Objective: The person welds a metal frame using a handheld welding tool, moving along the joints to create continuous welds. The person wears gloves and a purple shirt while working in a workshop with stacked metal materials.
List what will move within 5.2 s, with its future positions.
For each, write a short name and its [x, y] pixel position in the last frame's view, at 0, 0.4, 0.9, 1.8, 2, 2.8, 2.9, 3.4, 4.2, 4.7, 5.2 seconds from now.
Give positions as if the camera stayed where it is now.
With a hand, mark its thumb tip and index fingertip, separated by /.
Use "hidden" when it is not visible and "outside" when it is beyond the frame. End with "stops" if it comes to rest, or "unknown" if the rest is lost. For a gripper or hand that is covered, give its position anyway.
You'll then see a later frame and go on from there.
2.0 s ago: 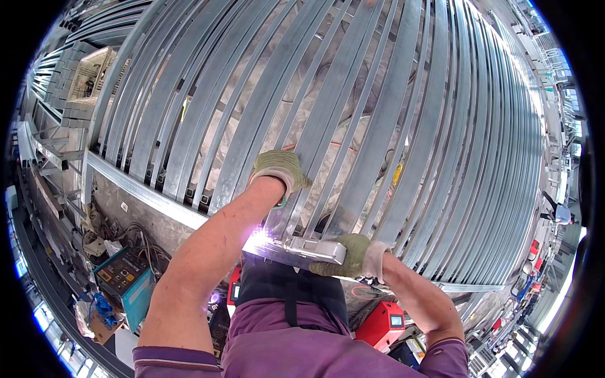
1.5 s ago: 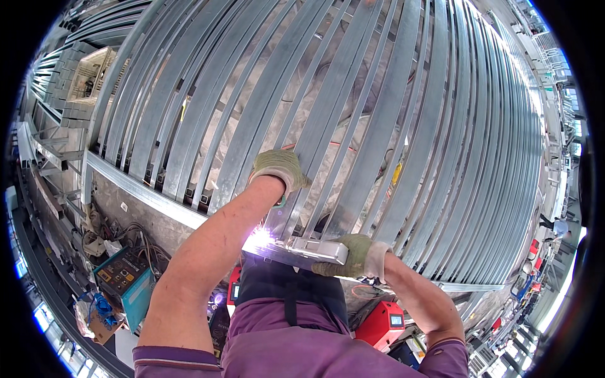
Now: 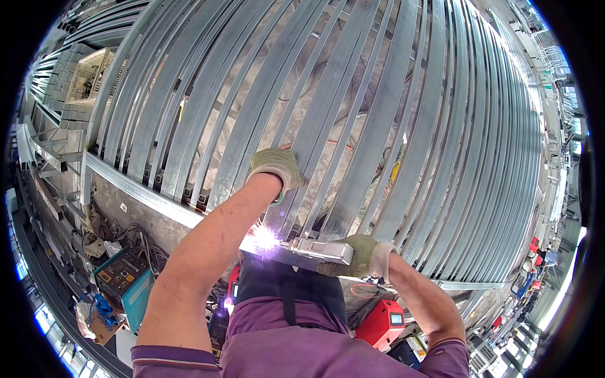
silver handheld welding gun: [324, 250] [326, 251] [329, 252] [332, 252] [333, 252] [335, 252] [336, 252] [336, 253] [343, 261] [334, 252] [312, 248]
right hand: [324, 274]/[323, 255] [325, 276]/[325, 255] [327, 277]/[328, 257] [331, 278]/[336, 258] [332, 278]/[336, 258] [335, 277]/[338, 257] [336, 276]/[338, 257] [336, 277]/[338, 259] [340, 281]/[342, 264] [325, 276]/[328, 255] [304, 272]/[308, 252]

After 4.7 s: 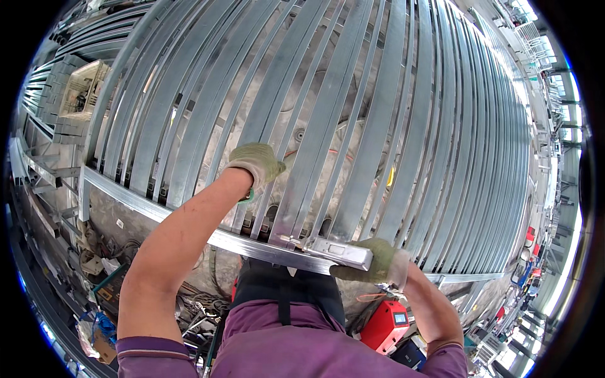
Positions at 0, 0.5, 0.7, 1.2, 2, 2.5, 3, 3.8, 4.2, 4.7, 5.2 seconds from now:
silver handheld welding gun: [342, 253] [320, 251] [312, 247] [308, 247] [308, 247] [310, 248] [313, 250] [333, 257] [330, 247] [274, 229] [268, 228]
left hand: [282, 170]/[267, 169] [278, 178]/[273, 166] [277, 176]/[273, 169] [279, 176]/[267, 177] [277, 178]/[269, 172] [275, 179]/[268, 174] [277, 177]/[265, 177] [274, 163]/[260, 161] [258, 175]/[239, 172] stops
right hand: [336, 276]/[336, 257] [315, 274]/[316, 255] [310, 271]/[308, 253] [307, 269]/[308, 255] [308, 273]/[310, 253] [309, 274]/[312, 254] [312, 272]/[314, 253] [326, 278]/[329, 261] [323, 271]/[324, 253] [268, 254]/[280, 242] [265, 252]/[271, 240]

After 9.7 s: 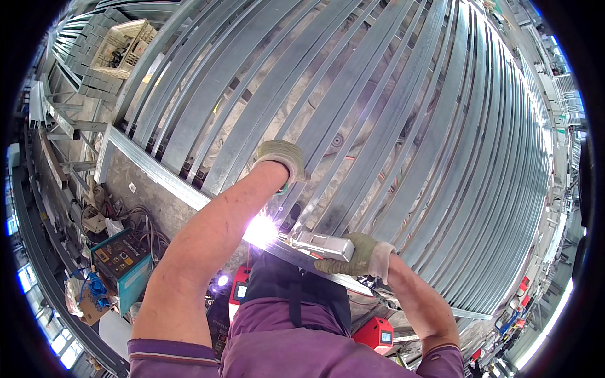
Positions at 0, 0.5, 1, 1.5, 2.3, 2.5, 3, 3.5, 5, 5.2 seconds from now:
silver handheld welding gun: [325, 246] [328, 246] [330, 248] [331, 248] [334, 251] [335, 252] [355, 265] [330, 247] hidden hidden
left hand: [307, 180]/[288, 167] [307, 181]/[287, 168] [305, 180]/[287, 166] [305, 179]/[286, 166] [304, 179]/[286, 166] [305, 179]/[287, 166] [303, 177]/[280, 165] [292, 171]/[276, 155] [248, 163]/[251, 170] [248, 151]/[252, 161]
right hand: [319, 269]/[324, 254] [321, 271]/[327, 255] [323, 272]/[328, 254] [324, 273]/[331, 257] [329, 276]/[334, 258] [330, 277]/[334, 258] [348, 286]/[350, 270] [339, 276]/[339, 259] unknown

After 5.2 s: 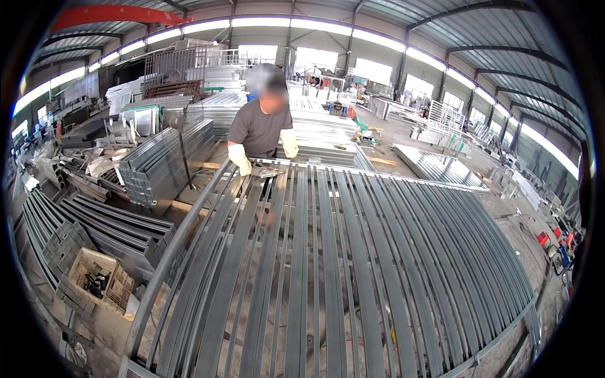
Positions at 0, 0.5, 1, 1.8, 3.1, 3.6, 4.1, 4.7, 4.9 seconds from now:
left hand: [267, 371]/[268, 376] [266, 365]/[265, 371] [266, 362]/[265, 369] outside [279, 367]/[271, 369] stops

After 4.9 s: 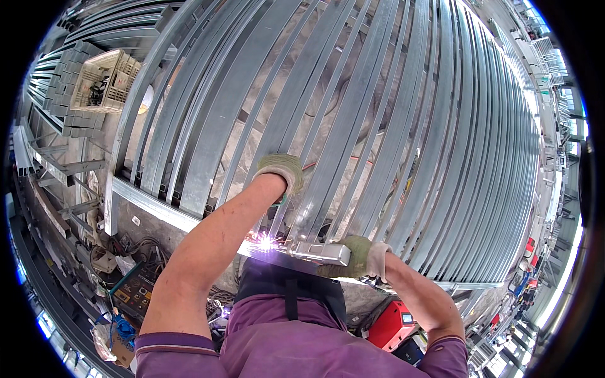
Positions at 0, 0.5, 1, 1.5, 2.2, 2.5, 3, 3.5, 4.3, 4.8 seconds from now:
silver handheld welding gun: [322, 252] [324, 254] [326, 254] [330, 261] [337, 259] [334, 249] [291, 238] [287, 237] [289, 239] [291, 240]
left hand: [304, 177]/[286, 176] [291, 179]/[287, 177] [293, 177]/[288, 174] [307, 175]/[285, 177] [269, 184]/[251, 174] stops
right hand: [321, 275]/[325, 262] [323, 276]/[326, 261] [325, 277]/[328, 260] [328, 282]/[331, 262] [331, 277]/[331, 263] [328, 274]/[330, 256] [288, 263]/[292, 245] [284, 263]/[288, 246] [286, 266]/[292, 249] [288, 264]/[294, 246]

